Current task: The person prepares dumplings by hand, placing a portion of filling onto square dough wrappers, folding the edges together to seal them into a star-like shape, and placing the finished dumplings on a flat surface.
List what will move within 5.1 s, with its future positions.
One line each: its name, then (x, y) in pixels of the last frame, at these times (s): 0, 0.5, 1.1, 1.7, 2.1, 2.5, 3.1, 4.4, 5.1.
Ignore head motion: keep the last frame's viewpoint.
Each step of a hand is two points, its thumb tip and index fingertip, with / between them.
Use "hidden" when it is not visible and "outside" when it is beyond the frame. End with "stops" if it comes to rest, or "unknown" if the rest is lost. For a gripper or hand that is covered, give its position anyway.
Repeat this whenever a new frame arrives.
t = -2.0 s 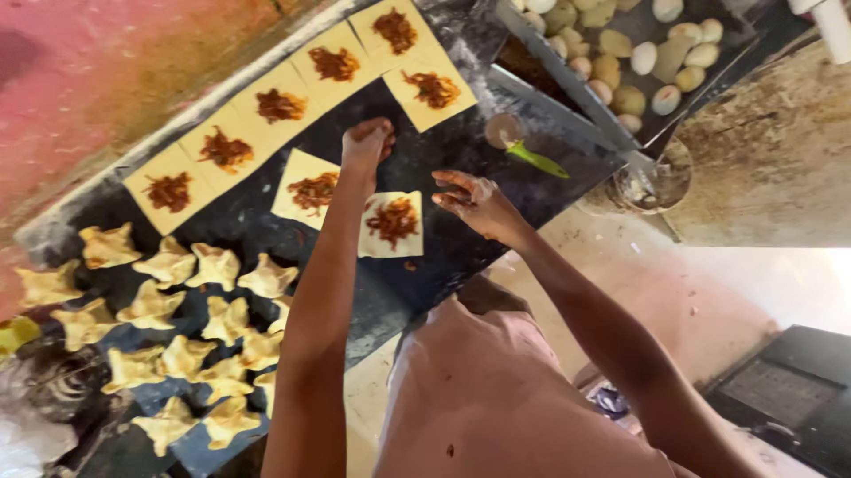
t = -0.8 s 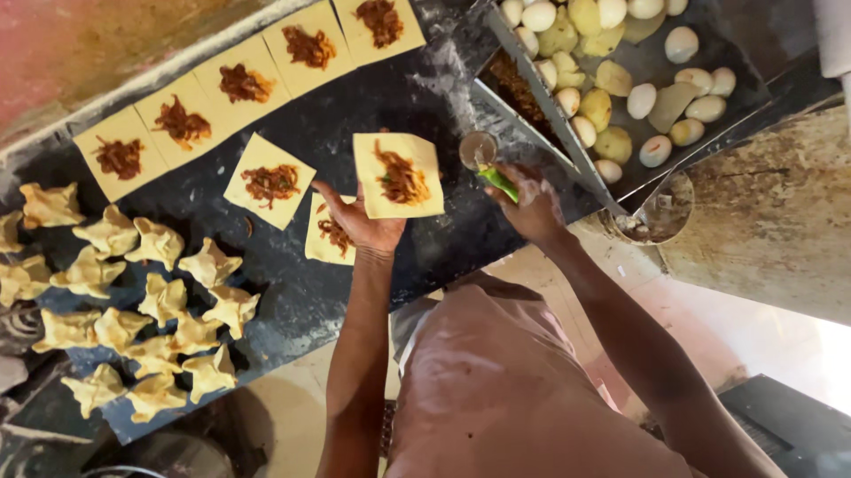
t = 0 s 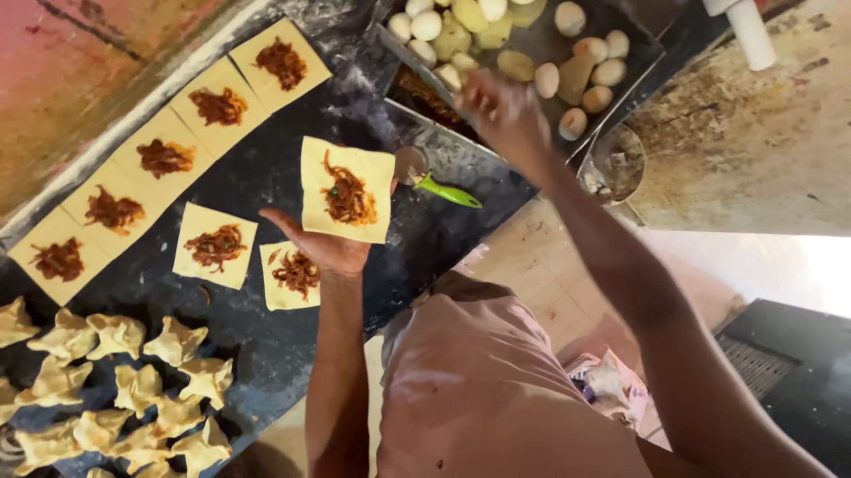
square dough wrapper with filling: (347, 190) (369, 216) (361, 236) (334, 256) (330, 270) (311, 276) (316, 270) (332, 251) (342, 228)
boiled egg half: hidden hidden (364, 229) (338, 254) (326, 265) hidden hidden hidden hidden
left hand: (262, 217)/(328, 154) (285, 225)/(355, 179) (295, 238)/(351, 198) (313, 244)/(334, 223) (325, 272)/(318, 243) (286, 272)/(288, 237) (303, 279)/(307, 242) (324, 252)/(317, 218) (352, 252)/(328, 210)

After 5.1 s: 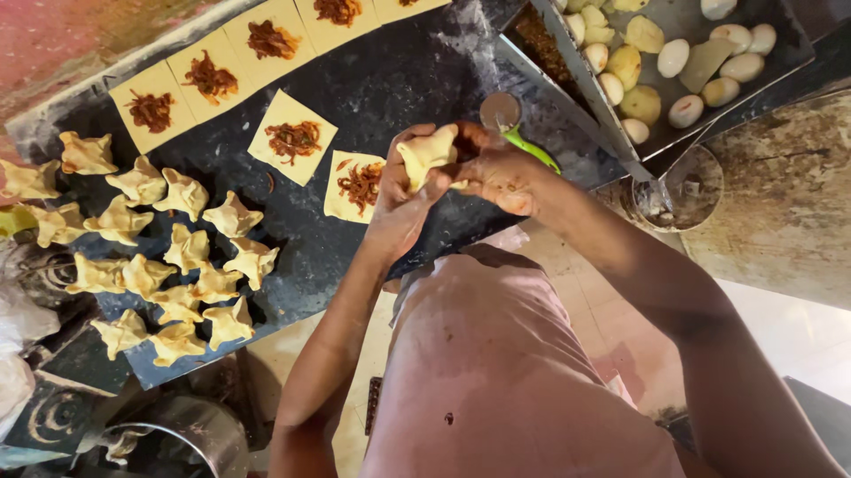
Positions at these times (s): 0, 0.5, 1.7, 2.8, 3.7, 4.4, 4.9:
square dough wrapper with filling: (428, 155) (408, 138) (360, 136) (286, 193) (291, 234) stops
left hand: (442, 173)/(430, 126) (411, 140)/(412, 107) (355, 155)/(349, 128) (250, 225)/(247, 193) (164, 252)/(160, 236) (333, 136)/(333, 116) outside
right hand: (441, 168)/(438, 131) (430, 164)/(433, 137) (386, 186)/(369, 156) (307, 235)/(284, 192) (334, 198)/(334, 172) (429, 160)/(433, 148) (449, 138)/(450, 124)

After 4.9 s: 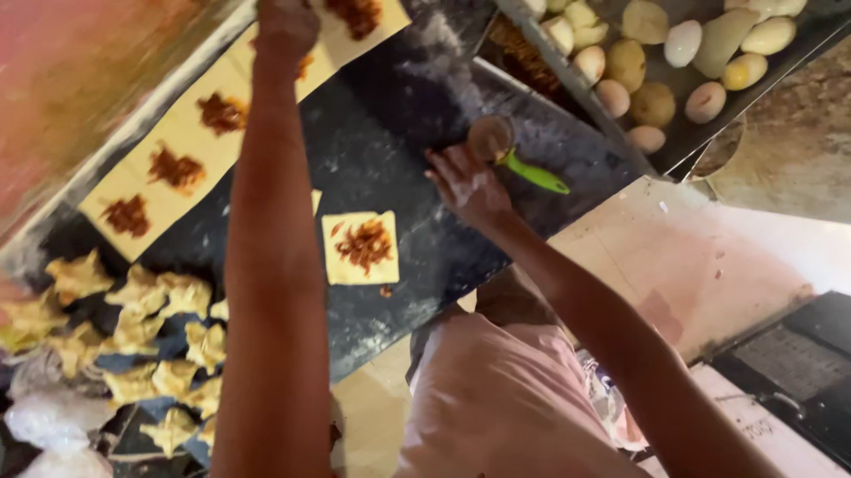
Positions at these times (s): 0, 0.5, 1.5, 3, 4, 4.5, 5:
square dough wrapper with filling: (359, 16) (373, 59) (420, 198) (440, 219) (359, 304) (298, 360) (299, 371)
right hand: (429, 176)/(425, 158) (425, 172)/(424, 144) (542, 154)/(541, 139) outside (322, 288)/(308, 266) (317, 427)/(280, 404) (288, 389)/(261, 344)

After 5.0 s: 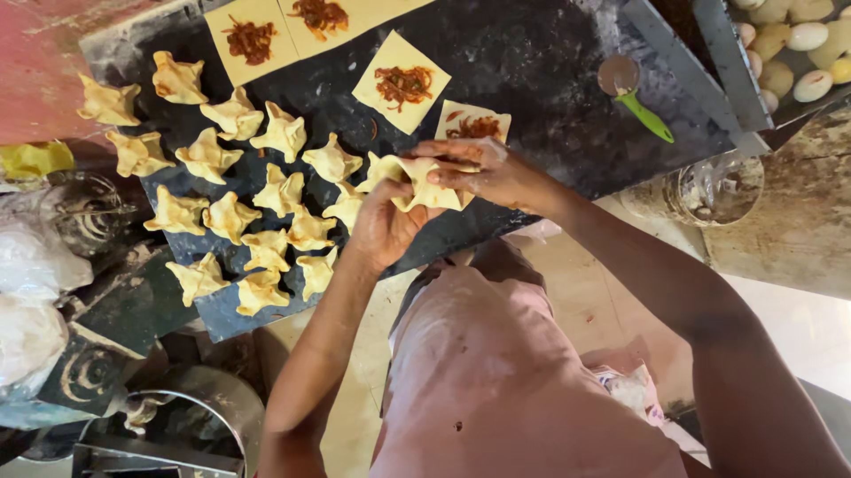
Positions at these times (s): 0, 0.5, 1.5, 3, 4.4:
square dough wrapper with filling: (432, 183) (477, 141) (563, 92) (524, 88) (381, 142)
left hand: (408, 181)/(422, 153) (490, 149)/(487, 117) (571, 101)/(571, 60) (544, 94)/(526, 61) (335, 164)/(337, 126)
right hand: (436, 179)/(423, 134) (506, 138)/(500, 120) (598, 126)/(600, 103) (579, 113)/(574, 81) (407, 153)/(393, 95)

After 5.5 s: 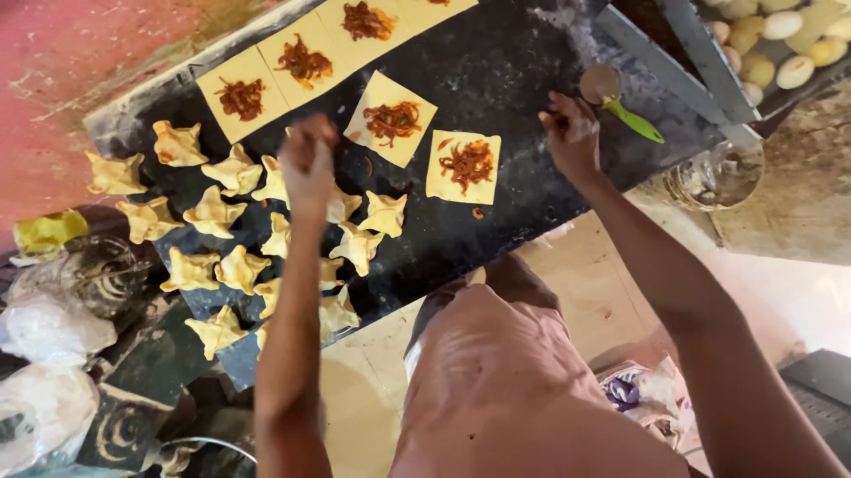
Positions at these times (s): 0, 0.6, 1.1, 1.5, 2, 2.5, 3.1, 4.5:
square dough wrapper with filling: (241, 97) (241, 97) (241, 97) (217, 84) (441, 105) (647, 116) (686, 70) (569, 114)
boiled egg half: outside outside outside outside outside outside hidden (534, 115)
left hand: (321, 141)/(320, 128) (199, 94)/(191, 90) (211, 81)/(214, 68) (173, 80)/(193, 62) (374, 99)/(410, 60) (597, 89)/(637, 82) (618, 53)/(672, 31) (582, 113)/(578, 99)
right hand: (543, 114)/(551, 95) (523, 113)/(537, 90) (525, 114)/(538, 94) (527, 118)/(541, 97) (530, 113)/(544, 90) outside outside (594, 109)/(586, 77)

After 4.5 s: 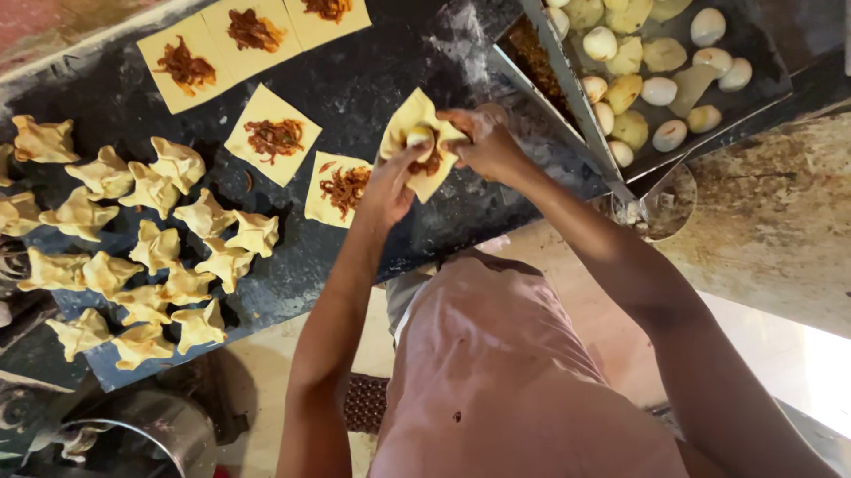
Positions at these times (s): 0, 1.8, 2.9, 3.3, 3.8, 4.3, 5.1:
square dough wrapper with filling: (422, 146) (392, 114) stops
boiled egg half: (420, 138) (290, 165) (222, 214) (237, 202) (232, 202) (276, 165) (258, 182)
boiled potato slice: hidden outside (397, 96) (383, 108) (365, 125) hidden hidden
left hand: (423, 147)/(427, 133) (301, 170)/(275, 143) (232, 228)/(206, 201) (243, 215)/(216, 190) (246, 217)/(212, 194) (288, 181)/(257, 153) (271, 191)/(242, 168)
right hand: (442, 144)/(439, 112) (450, 31)/(444, 24) (417, 101)/(405, 83) (396, 147)/(374, 113) (347, 182)/(332, 166) (407, 137)/(400, 123) (379, 135)/(365, 123)

